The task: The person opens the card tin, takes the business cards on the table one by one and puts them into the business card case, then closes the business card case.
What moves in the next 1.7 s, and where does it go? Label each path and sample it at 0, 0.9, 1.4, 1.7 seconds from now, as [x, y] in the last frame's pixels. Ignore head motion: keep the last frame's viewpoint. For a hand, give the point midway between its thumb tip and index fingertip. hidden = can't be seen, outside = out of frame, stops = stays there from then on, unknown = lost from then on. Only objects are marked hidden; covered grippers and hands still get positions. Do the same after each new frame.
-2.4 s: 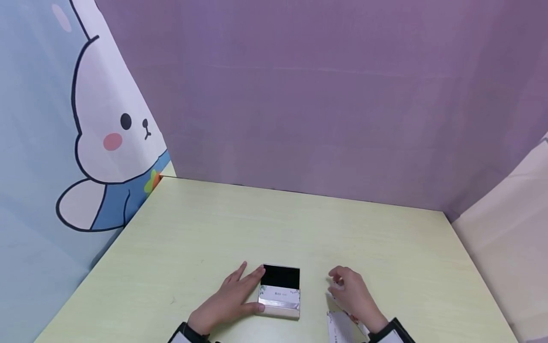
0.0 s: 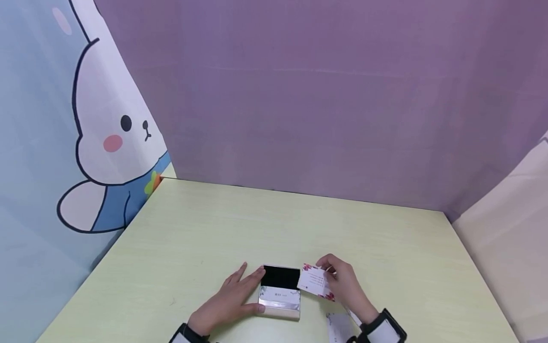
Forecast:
business card with red flowers: [318, 282] [280, 283] [280, 291] [281, 293]
right hand: [319, 264] [285, 264] [282, 272] [282, 276]

